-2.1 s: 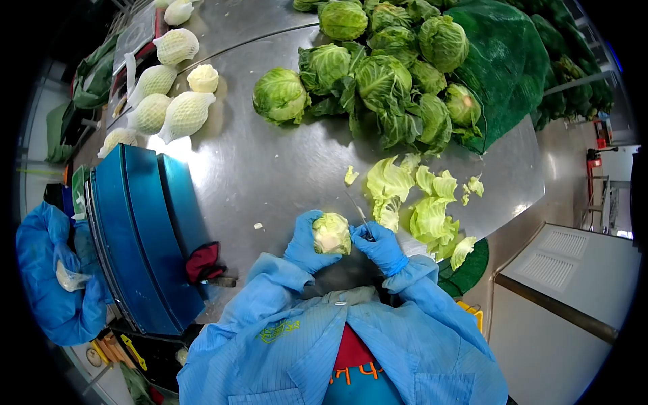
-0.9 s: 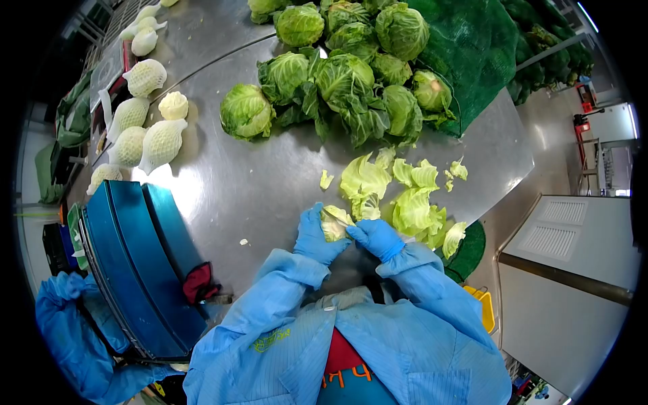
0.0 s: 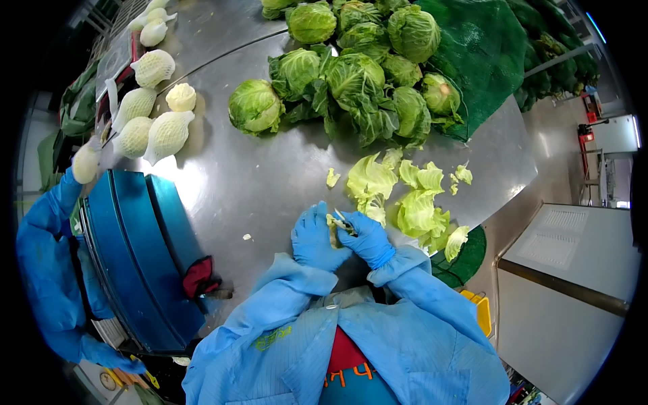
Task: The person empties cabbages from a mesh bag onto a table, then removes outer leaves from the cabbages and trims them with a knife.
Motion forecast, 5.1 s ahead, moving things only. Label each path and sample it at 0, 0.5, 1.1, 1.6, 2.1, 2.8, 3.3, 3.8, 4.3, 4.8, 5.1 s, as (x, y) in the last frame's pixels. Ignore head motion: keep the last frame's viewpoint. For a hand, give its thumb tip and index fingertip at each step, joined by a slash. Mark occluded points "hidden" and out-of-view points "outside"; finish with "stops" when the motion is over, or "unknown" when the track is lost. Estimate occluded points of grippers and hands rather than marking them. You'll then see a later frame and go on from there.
pale peeled cabbage: (332, 230) (312, 243) (304, 249) (308, 248) (309, 247) (317, 255) (323, 259) (327, 265) (313, 260) (310, 250) (310, 235)
curved knife with wooden handle: (345, 224) (382, 202) (330, 224) (388, 186) (358, 223) (334, 228) (376, 177) (353, 223) (399, 209) (349, 230) (369, 219)
left hand: (346, 244)/(325, 207) (327, 254)/(305, 226) (313, 254)/(291, 228) (282, 250)/(309, 223) (298, 259)/(313, 222) (322, 259)/(320, 229) (322, 278)/(321, 226) (320, 282)/(331, 234) (302, 281)/(316, 225) (299, 257)/(320, 224) (328, 254)/(298, 218)
right hand: (338, 234)/(338, 215) (367, 212)/(371, 209) (319, 241)/(320, 235) (374, 208)/(381, 184) (334, 246)/(333, 220) (334, 252)/(326, 229) (374, 186)/(378, 165) (339, 246)/(328, 234) (375, 226)/(369, 216) (327, 260)/(320, 227) (359, 218)/(359, 216)

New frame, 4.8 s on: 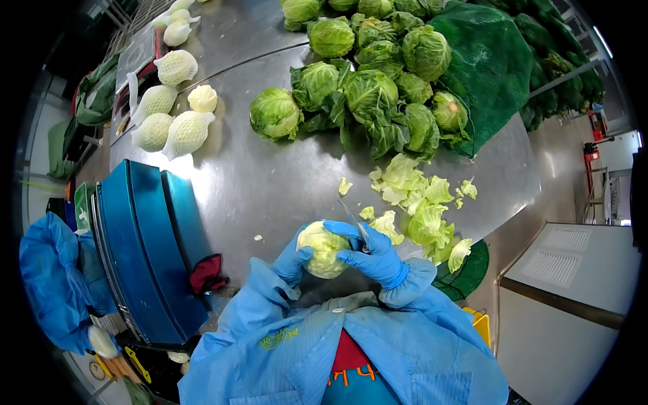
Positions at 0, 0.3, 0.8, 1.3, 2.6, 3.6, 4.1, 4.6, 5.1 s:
pale peeled cabbage: (323, 249) (322, 237) (326, 233) (325, 229) (320, 246) (292, 237) (288, 203) (303, 216) (310, 210)
curved knife with wooden handle: (360, 232) (378, 226) (339, 245) (330, 231) (359, 214) hidden hidden hidden (334, 211)
pile of loose cabbage leaves: (417, 202) (417, 202) (417, 202) (417, 202) (417, 202) (405, 202) (433, 213) (435, 253) (435, 253)
left hand: (313, 253)/(333, 226) (337, 256)/(312, 220) (340, 251)/(309, 216) (342, 249)/(311, 214) (327, 266)/(315, 227) (276, 250)/(288, 219) (261, 210)/(290, 189) (303, 211)/(305, 206) (325, 229)/(289, 194)
right hand: (338, 260)/(333, 228) (369, 224)/(368, 222) (337, 253)/(350, 253) (331, 237)/(345, 246) (346, 203)/(343, 211) (432, 194)/(433, 185) (400, 221)/(393, 201) (343, 225)/(348, 200) (321, 221)/(329, 203)

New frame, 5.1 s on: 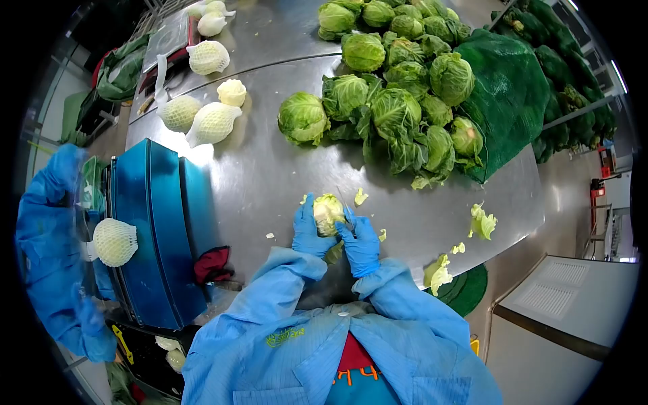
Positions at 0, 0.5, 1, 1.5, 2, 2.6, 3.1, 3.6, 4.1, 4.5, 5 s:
pale peeled cabbage: (327, 215) (330, 211) (332, 211) (272, 194) (255, 145) (306, 221) (338, 234) (351, 241) (357, 235) (348, 241) (347, 239)
curved knife with wooden handle: (350, 219) (365, 214) (400, 203) (338, 234) (394, 205) (351, 205) (417, 246) (358, 259) (364, 245) (363, 249) (351, 247)
left hand: (338, 235)/(308, 197) (340, 232)/(312, 192) (341, 231)/(313, 193) (241, 197)/(289, 180) (227, 149)/(274, 131) (287, 227)/(304, 207) (353, 257)/(335, 218) (357, 254)/(336, 219) (365, 250)/(339, 215) (357, 258)/(334, 221) (359, 253)/(336, 223)
right hand: (337, 226)/(346, 210) (347, 221)/(348, 214) (383, 201)/(381, 191) (325, 236)/(321, 223) (382, 200)/(381, 190) (329, 218)/(329, 193) (415, 241)/(409, 233) (357, 269)/(369, 273) (368, 253)/(377, 259) (368, 249)/(368, 262) (357, 251)/(360, 254)

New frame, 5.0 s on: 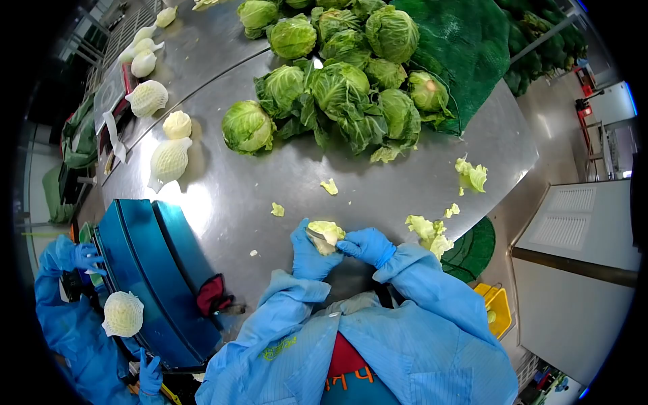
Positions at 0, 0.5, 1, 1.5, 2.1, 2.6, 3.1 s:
pale peeled cabbage: (325, 237) (324, 235) (328, 237) (321, 238) (321, 245) (320, 249) (308, 247)
curved knife with wooden handle: (332, 244) (329, 229) (332, 217) (323, 223) hidden hidden hidden
left hand: (341, 248)/(309, 224) (347, 244)/(318, 219) (346, 250)/(307, 219) (339, 243)/(327, 224) (336, 252)/(317, 227) (332, 255)/(312, 230) (321, 258)/(299, 230)
right hand: (337, 247)/(344, 247) (334, 237)/(348, 243) (336, 234)/(337, 210) (326, 238)/(329, 228) (365, 196)/(369, 182) (320, 242)/(320, 234) (364, 208)/(376, 184)

